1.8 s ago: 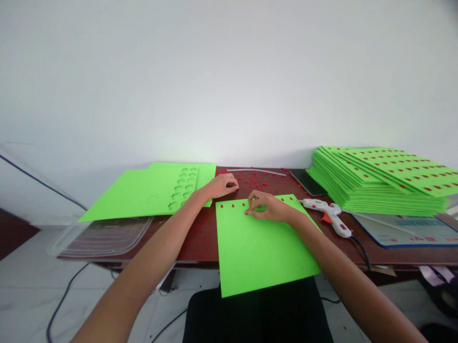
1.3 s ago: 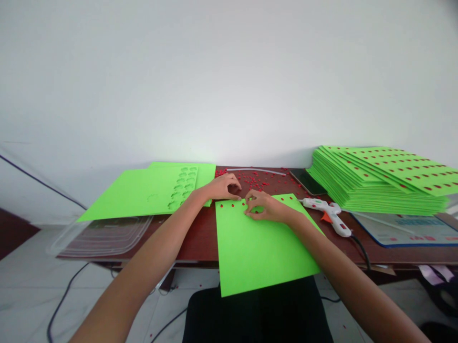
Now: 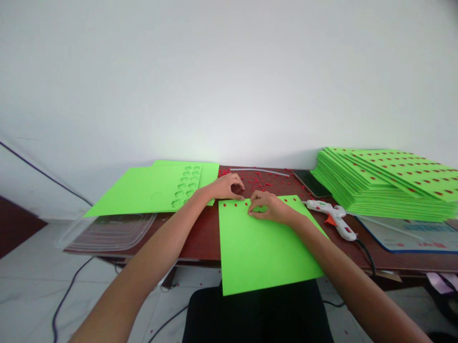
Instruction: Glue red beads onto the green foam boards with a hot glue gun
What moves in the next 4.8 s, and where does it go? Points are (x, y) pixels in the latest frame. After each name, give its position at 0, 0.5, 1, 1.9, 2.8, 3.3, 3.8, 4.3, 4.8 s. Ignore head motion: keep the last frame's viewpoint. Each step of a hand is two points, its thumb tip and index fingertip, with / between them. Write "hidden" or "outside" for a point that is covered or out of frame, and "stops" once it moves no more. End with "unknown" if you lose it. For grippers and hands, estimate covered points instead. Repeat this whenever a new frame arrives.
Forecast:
red bead: hidden hidden hidden (253, 209) (246, 206) (249, 209) (245, 206) (235, 213) (236, 214)
right hand: (252, 213)/(250, 213) (264, 191)/(261, 192) (255, 209)/(254, 209) (251, 205)/(253, 205) (247, 205)/(245, 205) (249, 203)/(249, 205) (247, 207)/(244, 205) (238, 215)/(235, 212) (240, 211)/(236, 213)

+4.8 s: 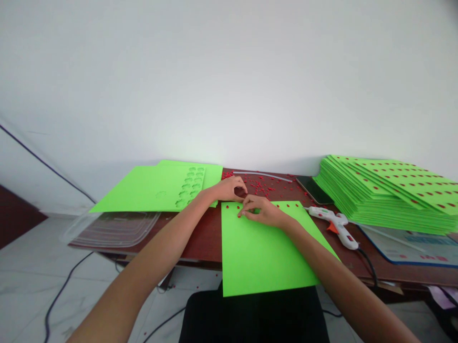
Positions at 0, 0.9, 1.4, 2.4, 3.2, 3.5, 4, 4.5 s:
red bead: hidden hidden hidden (246, 202) (243, 205) (239, 212) (242, 214) (242, 214)
right hand: (244, 213)/(239, 216) (245, 213)/(241, 216) (247, 208)/(244, 208) (251, 200)/(247, 203) (245, 208)/(243, 207) (243, 213)/(241, 212) (245, 214)/(243, 216) (247, 214)/(243, 214)

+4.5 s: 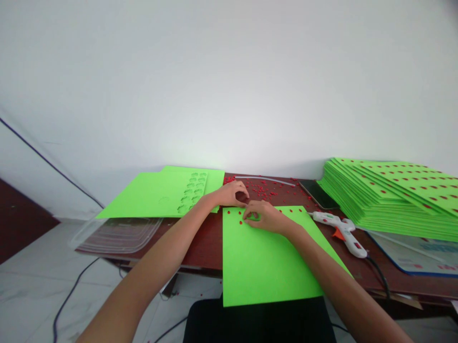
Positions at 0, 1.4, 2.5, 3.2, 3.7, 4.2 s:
red bead: (244, 219) (229, 222) stops
left hand: (247, 208)/(249, 198) (244, 203)/(248, 198) (246, 204)/(248, 199) (245, 203)/(248, 199) (249, 208)/(249, 199) (251, 207)/(259, 205)
right hand: (248, 220)/(245, 220) (231, 222)/(229, 221) (236, 224)/(229, 226) (237, 221)/(228, 224) (325, 211)/(331, 216) (334, 231)/(350, 234)

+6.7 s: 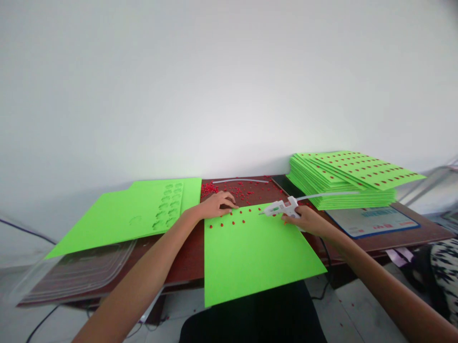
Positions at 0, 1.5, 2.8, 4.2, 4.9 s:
left hand: (232, 211)/(238, 209) (198, 226)/(208, 217) (231, 212)/(237, 209) stops

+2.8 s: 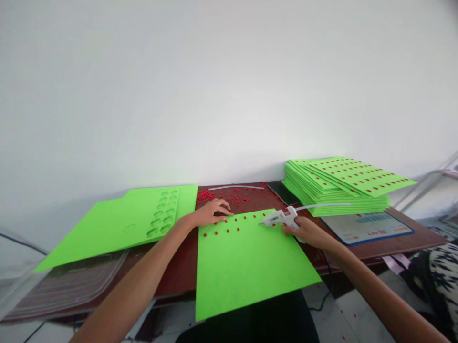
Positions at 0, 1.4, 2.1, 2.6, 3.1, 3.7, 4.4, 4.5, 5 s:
white hot glue gun: (286, 218) (286, 218) (284, 218) (286, 217) (299, 219) (295, 218) (297, 217) (295, 218) (306, 219)
right hand: (283, 227)/(293, 233) (283, 228)/(295, 234) (283, 227)/(293, 232) (283, 226)/(295, 230) (293, 227)/(303, 232) (291, 227)/(305, 233) (291, 226)/(300, 232) (290, 225)/(299, 232) (302, 227)/(312, 234)

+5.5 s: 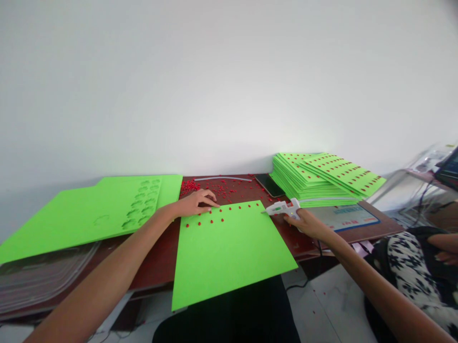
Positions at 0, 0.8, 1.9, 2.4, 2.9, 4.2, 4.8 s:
red bead: hidden hidden hidden (238, 191) (237, 200) (239, 206) (242, 206)
left hand: (212, 210)/(219, 208) (211, 210)/(218, 207) (209, 209)/(210, 209) stops
right hand: (285, 218)/(293, 224) (288, 201)/(300, 213) (215, 189)/(209, 192) (241, 193)/(238, 192) (242, 200)/(236, 201) (241, 206)/(241, 206) (243, 206)/(242, 207)

